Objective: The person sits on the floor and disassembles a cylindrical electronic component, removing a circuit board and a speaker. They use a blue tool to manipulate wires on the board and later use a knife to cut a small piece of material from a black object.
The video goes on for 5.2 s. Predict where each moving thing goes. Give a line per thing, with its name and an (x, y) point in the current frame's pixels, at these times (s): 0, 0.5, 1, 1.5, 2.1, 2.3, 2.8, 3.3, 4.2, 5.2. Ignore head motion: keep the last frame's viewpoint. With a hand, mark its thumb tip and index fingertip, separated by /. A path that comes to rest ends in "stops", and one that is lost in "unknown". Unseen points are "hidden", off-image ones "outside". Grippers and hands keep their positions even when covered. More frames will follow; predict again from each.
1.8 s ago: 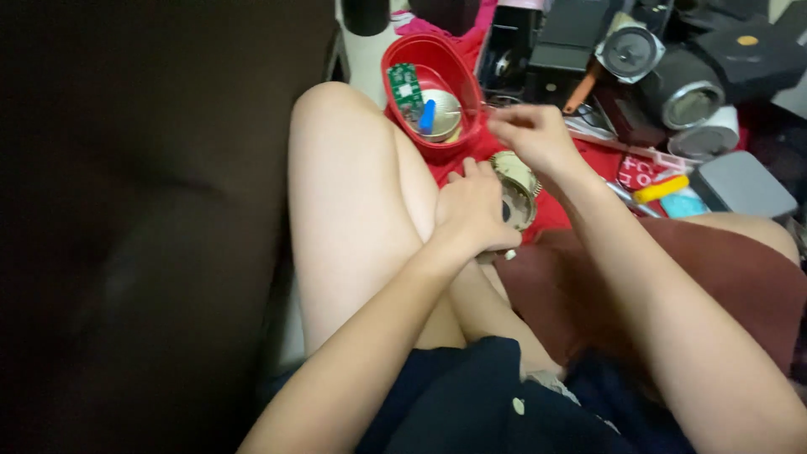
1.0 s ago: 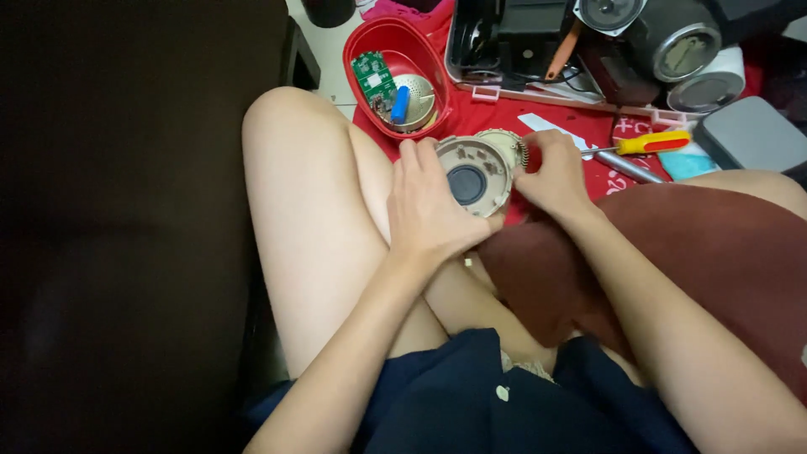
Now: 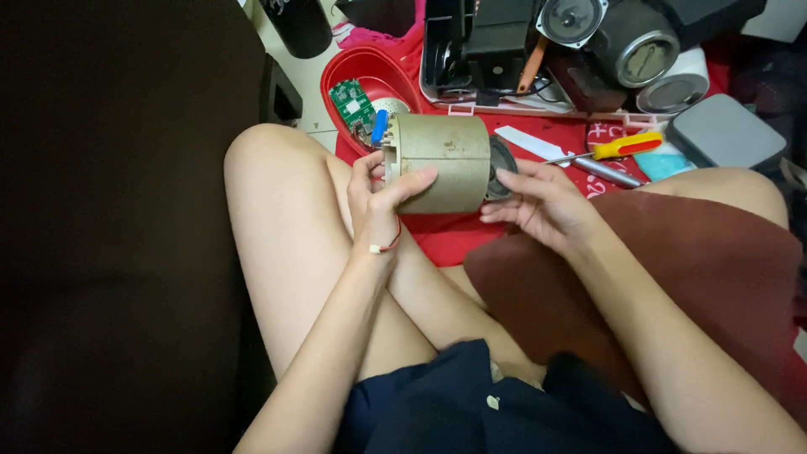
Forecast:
black speaker driver with square frame: (501, 169) (501, 159) (513, 144) (521, 147) (515, 159) (512, 162) (516, 168) (514, 167) (516, 157) (485, 175)
left hand: (434, 173)/(391, 152) (421, 167)/(398, 155) (423, 168)/(413, 153) (434, 175)/(423, 153) (419, 176)/(428, 154) (417, 177)/(430, 159) (425, 172)/(433, 159) (418, 171)/(428, 163) (415, 178)/(424, 156) (390, 145)/(442, 148)
right hand: (509, 175)/(492, 167) (518, 159)/(499, 157) (535, 140)/(519, 148) (553, 139)/(533, 141) (546, 133)/(526, 128) (540, 138)/(542, 118) (541, 142)/(537, 139) (539, 142)/(535, 142) (555, 145)/(532, 171) (520, 146)/(533, 196)

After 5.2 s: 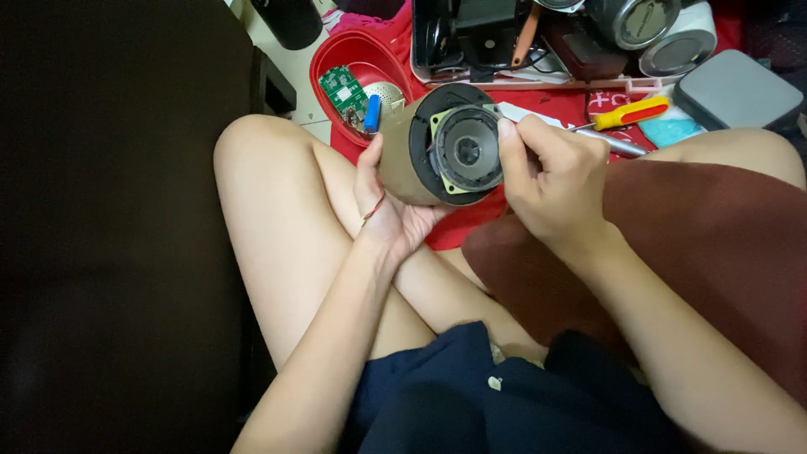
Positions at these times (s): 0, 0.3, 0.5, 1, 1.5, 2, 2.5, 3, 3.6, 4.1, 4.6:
beige cylindrical speaker housing: (426, 149) (438, 161) (446, 159) (447, 160) (435, 168) (425, 172) (438, 170) (441, 172) (437, 168) (453, 180) (461, 168)
black speaker driver with square frame: (469, 149) (475, 154) (489, 149) (489, 147) (445, 155) (422, 162) (447, 161) (452, 164) (458, 156) (488, 183) (514, 172)
left hand: (372, 124)/(428, 125) (399, 131)/(449, 142) (406, 141)/(459, 133) (405, 139)/(462, 132) (391, 151)/(449, 144) (382, 153)/(442, 146) (394, 152)/(449, 142) (401, 156)/(449, 150) (393, 153)/(447, 130) (406, 157)/(447, 146) (411, 155)/(449, 144)
right hand: (503, 116)/(520, 168) (501, 122)/(524, 159) (477, 149)/(513, 122) (477, 169)/(508, 125) (441, 186)/(453, 118) (445, 170)/(428, 124) (432, 197)/(456, 112) (412, 216)/(453, 118) (456, 186)/(492, 115) (509, 163)/(521, 153) (549, 163)/(548, 141)

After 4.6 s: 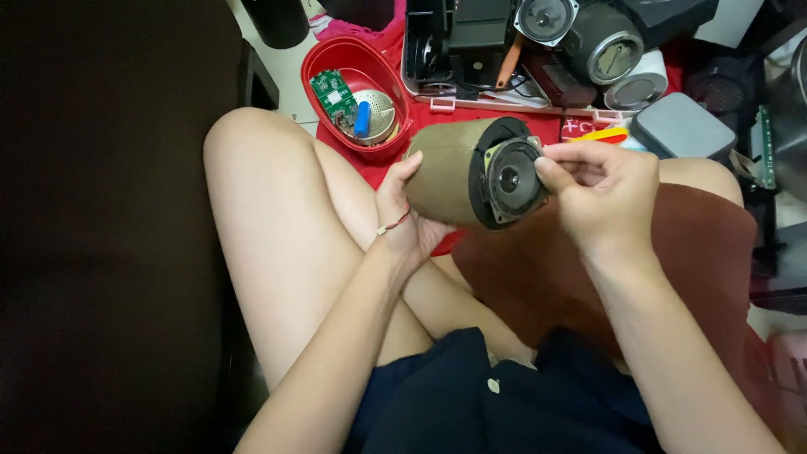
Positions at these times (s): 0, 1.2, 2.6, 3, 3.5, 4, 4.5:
beige cylindrical speaker housing: (460, 173) (444, 168) (475, 206) (473, 206) (464, 110) outside (338, 38)
black speaker driver with square frame: (512, 179) (487, 165) hidden hidden hidden hidden hidden
left hand: (415, 156)/(450, 149) (401, 138)/(445, 140) (464, 165)/(452, 163) (436, 174)/(448, 182) (443, 77)/(444, 99) outside (324, 14)/(321, 28)
right hand: (545, 173)/(545, 152) (513, 162)/(525, 152) (530, 173)/(500, 180) (531, 163)/(509, 174) (626, 121)/(588, 125) (612, 147)/(573, 153) (597, 135)/(562, 145)

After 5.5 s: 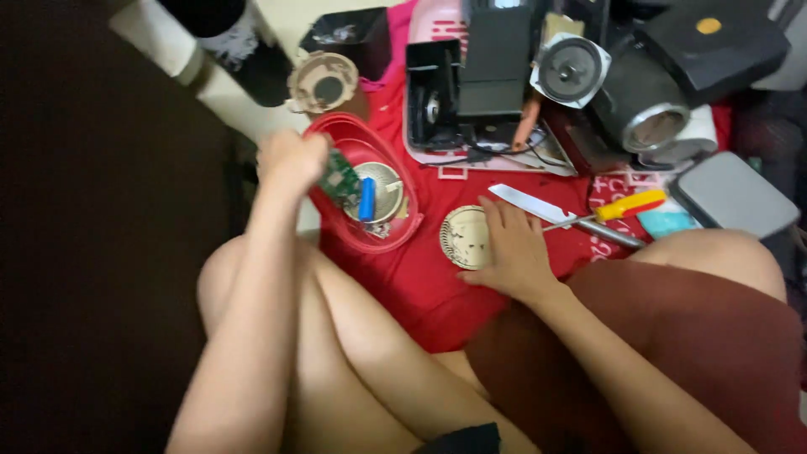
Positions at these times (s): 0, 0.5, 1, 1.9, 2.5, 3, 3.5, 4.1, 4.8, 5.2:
cream round vented cap: (469, 237) (462, 179) (309, 97) (299, 96) (334, 82) stops
left hand: (319, 145)/(305, 151) (336, 184)/(310, 178) (350, 187)/(307, 181) (348, 181)/(308, 177) (335, 185)/(292, 173) (337, 170)/(284, 163) (372, 176)/(313, 159) (453, 194)/(451, 181) (636, 219)/(620, 230) (695, 221)/(714, 191)
right hand: (467, 284)/(480, 198) (454, 225)/(493, 133) (323, 130)/(325, 40) (300, 120)/(306, 30) (489, 206)/(514, 155) (695, 224)/(777, 184) (752, 241)/outside (670, 272)/(680, 268) (688, 249)/(691, 260) (711, 248)/(706, 282)

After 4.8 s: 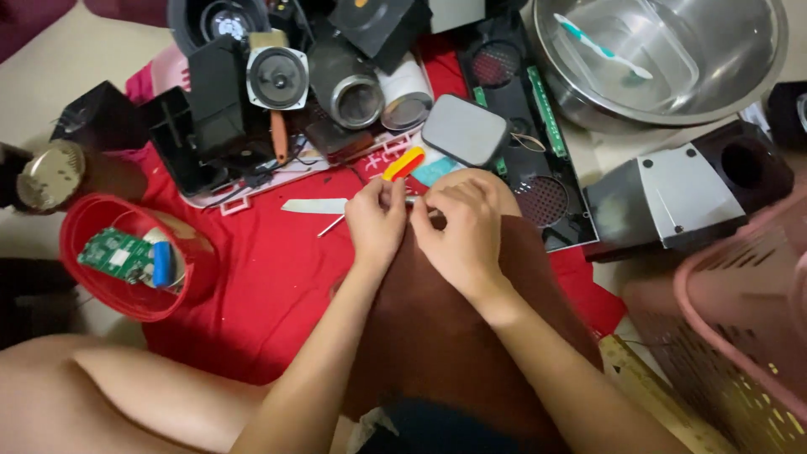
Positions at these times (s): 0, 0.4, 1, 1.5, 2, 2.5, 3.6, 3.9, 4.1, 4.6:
brown towel: (467, 325) (467, 325) (467, 325) (467, 325) (467, 300) (451, 317) (442, 316) (439, 319) (434, 321) (424, 331)
left hand: (402, 184)/(398, 198) (449, 164)/(441, 134) (427, 205)/(420, 215) (422, 318)/(389, 286) (346, 337)/(332, 314) (323, 306)/(315, 312) (323, 323)/(315, 326) (326, 325)/(318, 326) (325, 323)/(319, 325) (324, 322)/(320, 320)
right hand: (418, 201)/(425, 209) (426, 195)/(436, 224) (421, 191)/(436, 223) (458, 197)/(473, 224) (477, 203)/(482, 211) (445, 212)/(448, 229) (412, 219)/(436, 190) (414, 216)/(432, 193) stops

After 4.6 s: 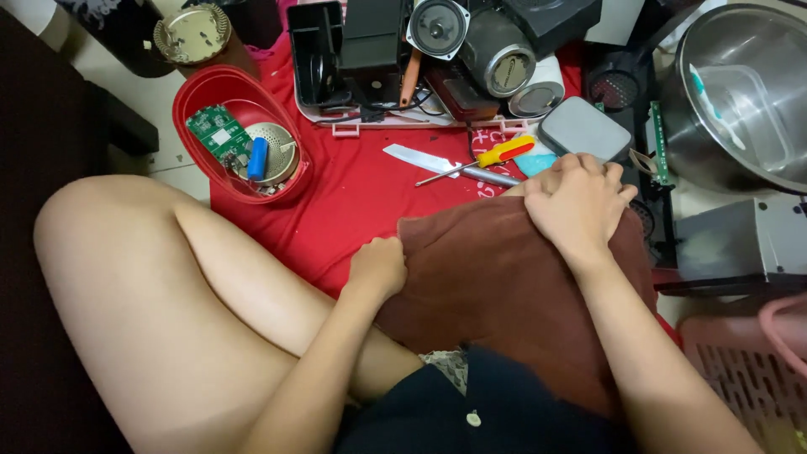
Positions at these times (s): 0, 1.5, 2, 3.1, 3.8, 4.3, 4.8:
grey and black portable speaker: (584, 131) (584, 131) (586, 119) (401, 276) (404, 289) (395, 291) (412, 240)
brown towel: (514, 288) (555, 301) (518, 355) stops
left hand: (401, 258)/(391, 258) (403, 261)/(392, 264) (408, 261)/(399, 265) (336, 229)/(363, 243) (302, 241)/(380, 202) (307, 227)/(383, 193) (353, 223)/(401, 222)
right hand: (539, 185)/(555, 174) (568, 163)/(623, 125) (574, 154)/(634, 113) (402, 321)/(417, 259) (406, 363)/(414, 268) (397, 363)/(413, 268) (415, 288)/(418, 271)

